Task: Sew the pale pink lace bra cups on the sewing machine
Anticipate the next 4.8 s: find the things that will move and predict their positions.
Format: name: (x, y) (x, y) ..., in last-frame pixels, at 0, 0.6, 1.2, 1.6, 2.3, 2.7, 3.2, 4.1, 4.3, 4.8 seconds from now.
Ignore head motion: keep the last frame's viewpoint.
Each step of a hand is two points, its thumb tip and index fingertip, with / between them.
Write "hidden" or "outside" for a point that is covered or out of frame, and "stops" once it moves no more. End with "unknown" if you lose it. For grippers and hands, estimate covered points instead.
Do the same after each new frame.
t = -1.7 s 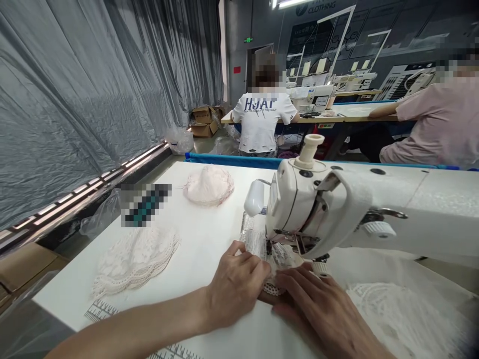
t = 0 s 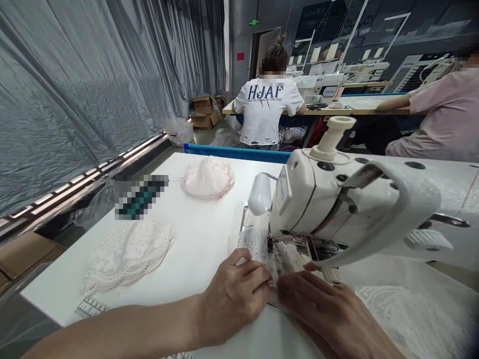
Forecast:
pale pink lace bra cup: (272, 259) (268, 245) (268, 243) (269, 246) (262, 241) (260, 238) (254, 224) outside outside outside
left hand: (262, 278)/(267, 291) (269, 271)/(273, 271) (262, 262)/(269, 269) (262, 266)/(267, 276) (256, 265)/(260, 276) (254, 262)/(256, 274) (256, 251)/(249, 232) outside unknown
right hand: (295, 290)/(281, 301) (284, 293)/(276, 268) (305, 275)/(302, 285) (308, 272)/(311, 293) (291, 293)/(280, 270) (289, 293)/(280, 267) (281, 295)/(273, 269) unknown

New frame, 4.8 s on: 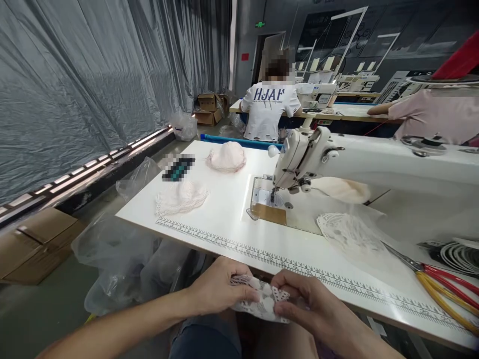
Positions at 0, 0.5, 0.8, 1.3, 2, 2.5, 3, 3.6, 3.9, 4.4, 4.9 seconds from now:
pale pink lace bra cup: (260, 299) (255, 279) (238, 233) (248, 212) (244, 200) (244, 198) (244, 198) (243, 203) (244, 202) (246, 198) (251, 189)
left hand: (262, 298)/(252, 298) (256, 267)/(248, 265) (262, 215)/(255, 214) (264, 204)/(264, 196) (271, 209)/(269, 210) (270, 206)/(271, 209) (270, 207)/(269, 212) (272, 213)/(268, 217) (269, 211)/(270, 214) (268, 208)/(271, 211) (269, 201)/(271, 204)
right hand: (271, 304)/(277, 304) (268, 274)/(273, 281) (269, 231)/(274, 239) (280, 220)/(270, 211) (297, 210)/(280, 206) (287, 216)/(277, 218) (291, 213)/(279, 211) (282, 212)/(272, 197) (282, 209)/(272, 197) (287, 218)/(275, 212) (290, 214)/(276, 208)

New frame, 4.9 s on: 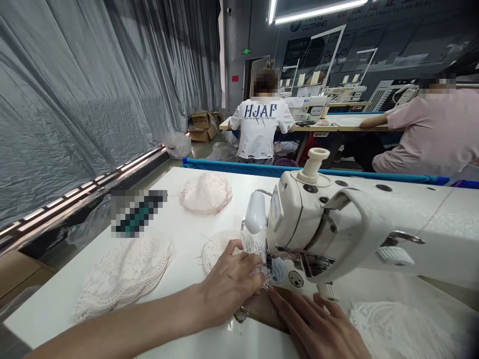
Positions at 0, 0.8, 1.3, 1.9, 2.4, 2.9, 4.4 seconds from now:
pale pink lace bra cup: (231, 251) (236, 242) (237, 245) (235, 237) (208, 288) (344, 356) (419, 345)
pale pink lace bra cup: (393, 329) (393, 329) (393, 329) (393, 329) (393, 329) outside outside
left hand: (258, 279)/(262, 283) (256, 267)/(264, 272) (258, 271)/(263, 279) (257, 264)/(266, 265) (228, 350)/(255, 321) outside (273, 338)/(284, 329)
right hand: (294, 315)/(271, 291) (298, 305)/(270, 280) (289, 319)/(270, 287) (297, 305)/(272, 284) outside unknown

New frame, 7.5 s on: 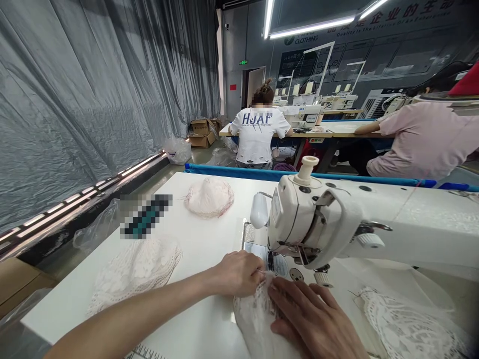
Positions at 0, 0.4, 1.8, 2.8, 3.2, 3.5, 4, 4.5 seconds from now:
pale pink lace bra cup: (262, 314) (266, 319) (272, 301) (276, 293) (273, 289) (275, 289) (279, 294) (279, 296)
left hand: (261, 275)/(254, 281) (267, 281)/(255, 289) (268, 280)/(258, 282) (273, 300)/(261, 301) (250, 285)/(254, 296) (251, 294)/(247, 309) (261, 310)/(258, 324) (257, 310)/(255, 327)
right hand: (275, 316)/(268, 290) (285, 289)/(277, 271) (286, 296)/(275, 280) (294, 307)/(290, 321) (278, 312)/(278, 311) (289, 317)/(277, 322) (295, 328)/(286, 349) (293, 331)/(283, 345)

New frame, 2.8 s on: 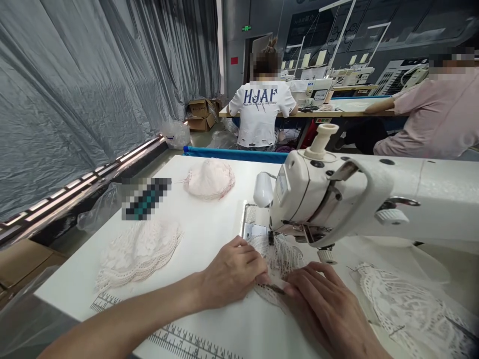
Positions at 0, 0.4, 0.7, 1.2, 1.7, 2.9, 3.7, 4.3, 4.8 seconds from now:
pale pink lace bra cup: (277, 269) (274, 265) (276, 265) (280, 269) (279, 271) (269, 235) (270, 239) (264, 224) (258, 225)
left hand: (273, 275)/(261, 276) (251, 262)/(255, 271) (252, 270)/(248, 283) (261, 284)/(258, 296) (258, 284)/(255, 298) (267, 256)/(268, 252) (256, 256)/(262, 261) (255, 242)/(255, 250) (250, 240)/(247, 251)
right hand: (294, 281)/(290, 294) (278, 286)/(278, 285) (289, 290)/(277, 294) (294, 299)/(284, 316) (293, 302)/(282, 313) (282, 268)/(275, 236) (284, 297)/(279, 268) (285, 283)/(280, 258) (274, 279)/(275, 256)

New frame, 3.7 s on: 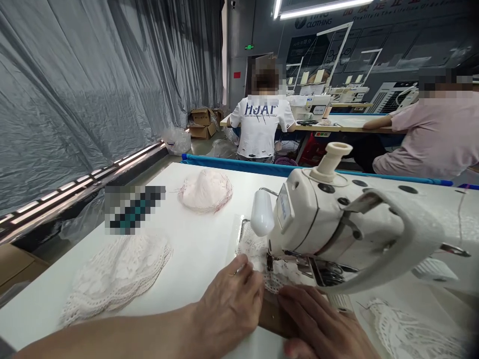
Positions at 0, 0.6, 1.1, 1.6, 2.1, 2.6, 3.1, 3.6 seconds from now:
pale pink lace bra cup: (268, 264) (261, 246) (255, 247) (209, 331) outside (206, 356) (209, 358) (212, 349)
left hand: (251, 285)/(258, 291) (250, 267)/(250, 277) (244, 264)/(241, 278) outside (255, 319)/(271, 300) (249, 298)/(257, 284) (257, 308)/(257, 286) (260, 305)/(256, 280)
right hand: (284, 345)/(277, 302) (284, 321)/(279, 287) (271, 317)/(273, 285) outside/(257, 358) outside outside outside outside/(263, 348)

